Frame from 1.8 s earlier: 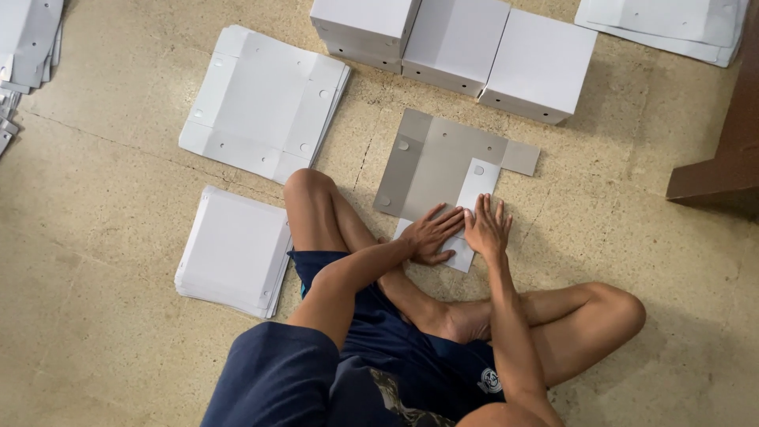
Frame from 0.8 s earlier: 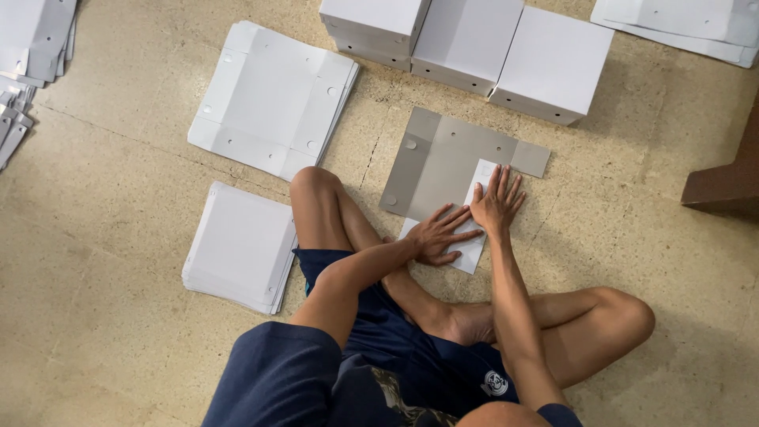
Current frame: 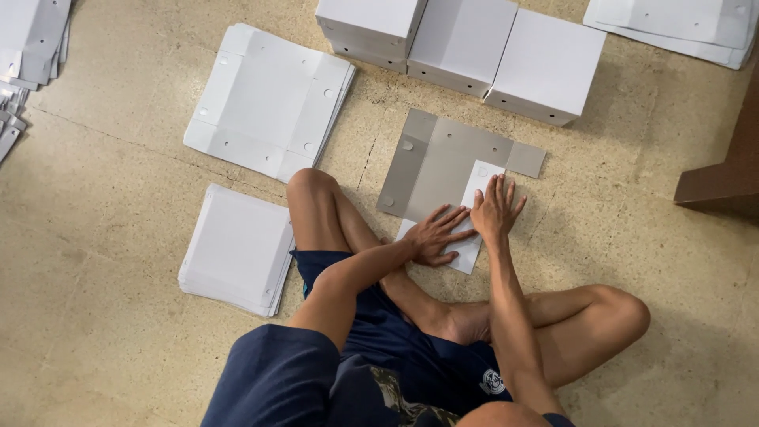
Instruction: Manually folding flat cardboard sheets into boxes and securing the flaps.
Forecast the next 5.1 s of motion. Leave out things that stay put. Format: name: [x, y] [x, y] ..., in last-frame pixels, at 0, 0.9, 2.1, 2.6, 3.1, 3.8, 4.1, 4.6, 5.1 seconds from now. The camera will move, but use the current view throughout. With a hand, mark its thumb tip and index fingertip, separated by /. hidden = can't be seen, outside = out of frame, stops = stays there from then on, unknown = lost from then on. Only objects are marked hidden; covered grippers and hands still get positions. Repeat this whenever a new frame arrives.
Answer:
right hand: [479, 190]/[494, 178] [468, 241]/[482, 233] [459, 265]/[474, 250] [449, 274]/[470, 262] [441, 280]/[465, 270] [464, 234]/[479, 224] [469, 216]/[485, 205] [476, 195]/[493, 181] [474, 191]/[495, 174]

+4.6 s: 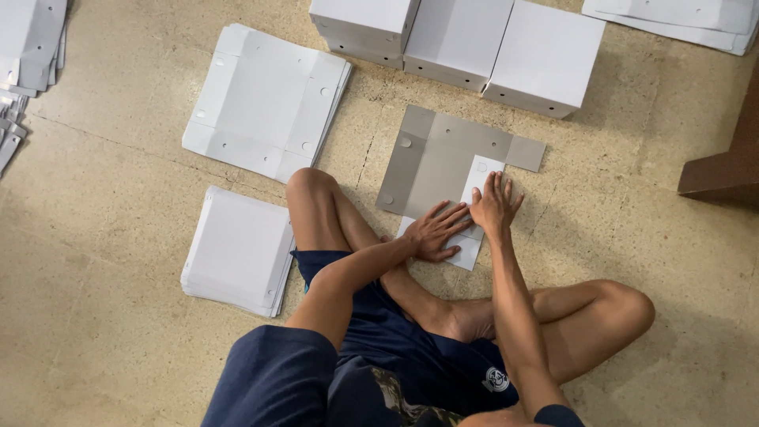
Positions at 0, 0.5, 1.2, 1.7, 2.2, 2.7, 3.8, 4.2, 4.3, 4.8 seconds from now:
right hand: [476, 189]/[493, 174] [474, 185]/[495, 167] [506, 165]/[545, 159] [480, 156]/[498, 146] [484, 154]/[501, 141] [484, 150]/[505, 133] [462, 146]/[486, 126] [457, 147]/[485, 129] stops

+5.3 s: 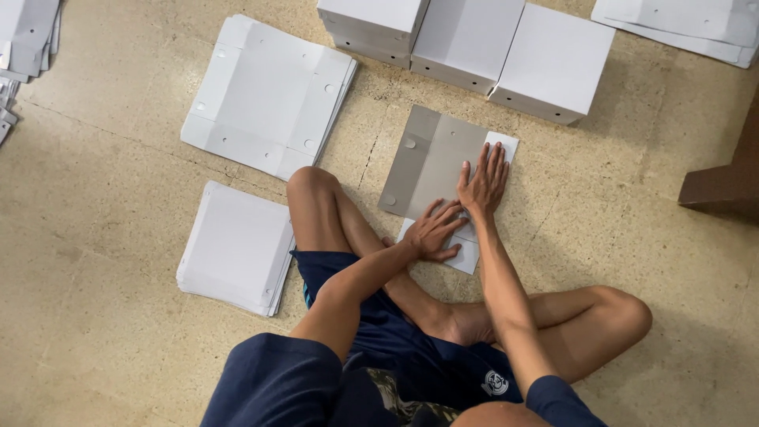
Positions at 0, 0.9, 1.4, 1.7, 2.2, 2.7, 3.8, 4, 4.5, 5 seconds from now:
grey and white cardboard box blank: [447, 187] [448, 195] [448, 197] [448, 199] [449, 199] stops
left hand: [457, 251]/[468, 221] [453, 258]/[463, 212] [463, 248]/[462, 216] [462, 244]/[459, 214] [446, 222]/[448, 203] [408, 211]/[407, 194] [420, 207]/[445, 167] [421, 197]/[447, 161] [417, 198]/[442, 160] [415, 198]/[437, 167]
right hand: [466, 162]/[487, 143] [453, 204]/[475, 183] [443, 223]/[460, 201] [426, 242]/[452, 212] [417, 249]/[444, 217] [415, 244]/[443, 214] [417, 241]/[434, 213] stops

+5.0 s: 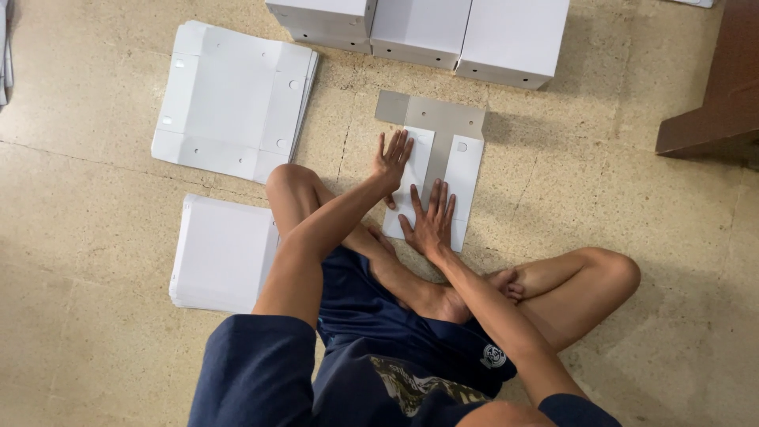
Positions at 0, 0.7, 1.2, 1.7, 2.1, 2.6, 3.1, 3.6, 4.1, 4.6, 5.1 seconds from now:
left hand: [393, 174]/[411, 140] [391, 179]/[413, 139] [402, 169]/[418, 135] [404, 169]/[427, 143] [391, 198]/[431, 153] [412, 193]/[421, 171] [424, 197]/[422, 170] [435, 228]/[446, 193] stops
right hand: [399, 215]/[413, 185] [399, 214]/[412, 184] [399, 215]/[411, 184] [398, 214]/[411, 184] [399, 214]/[411, 185] [402, 211]/[414, 185] [418, 224]/[427, 182] [435, 197]/[451, 180] [440, 172]/[456, 158] [442, 158]/[464, 139] [436, 162]/[464, 147]

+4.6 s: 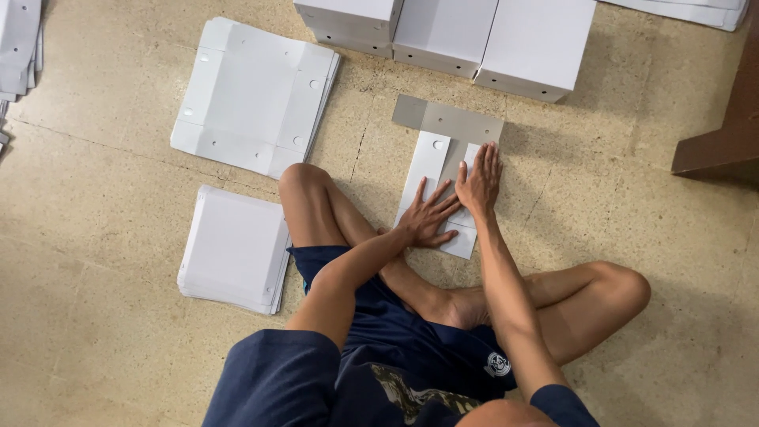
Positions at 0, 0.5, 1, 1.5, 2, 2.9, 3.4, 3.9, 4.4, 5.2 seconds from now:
right hand: [462, 162]/[485, 144] [456, 166]/[484, 152] [470, 161]/[494, 145] [468, 151]/[490, 141] [473, 141]/[497, 128] [473, 146]/[496, 125] [463, 148]/[491, 127] [461, 153]/[480, 132] [457, 146]/[481, 123] [451, 141]/[469, 119]

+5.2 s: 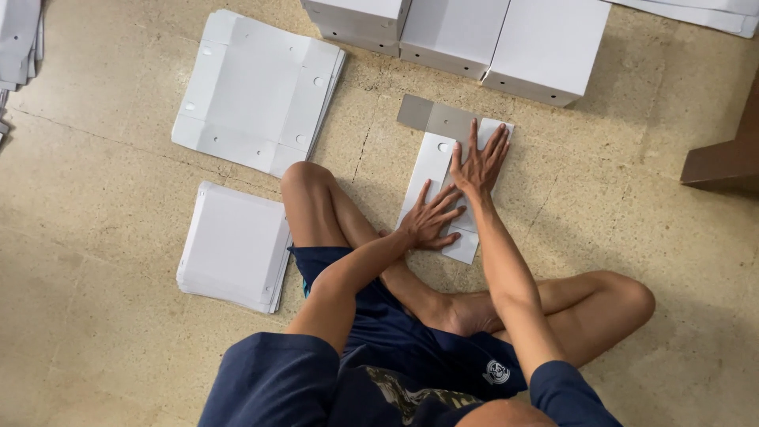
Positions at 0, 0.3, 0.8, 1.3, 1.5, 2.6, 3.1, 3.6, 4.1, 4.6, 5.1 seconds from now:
left hand: [457, 237]/[463, 211] [461, 235]/[454, 212] [461, 232]/[450, 205] [457, 226]/[461, 189] [459, 227]/[460, 189] [463, 225]/[453, 181] [457, 225]/[454, 183] [441, 139]/[412, 123] [453, 143]/[436, 116] [451, 129]/[438, 98] [445, 145]/[439, 114]
right hand: [456, 143]/[476, 120] [448, 148]/[466, 122] [442, 160]/[447, 136] [438, 169]/[445, 144] [436, 170]/[444, 145] [433, 173]/[440, 146] [433, 176]/[439, 148] [433, 174]/[442, 147] [434, 173]/[452, 142] stops

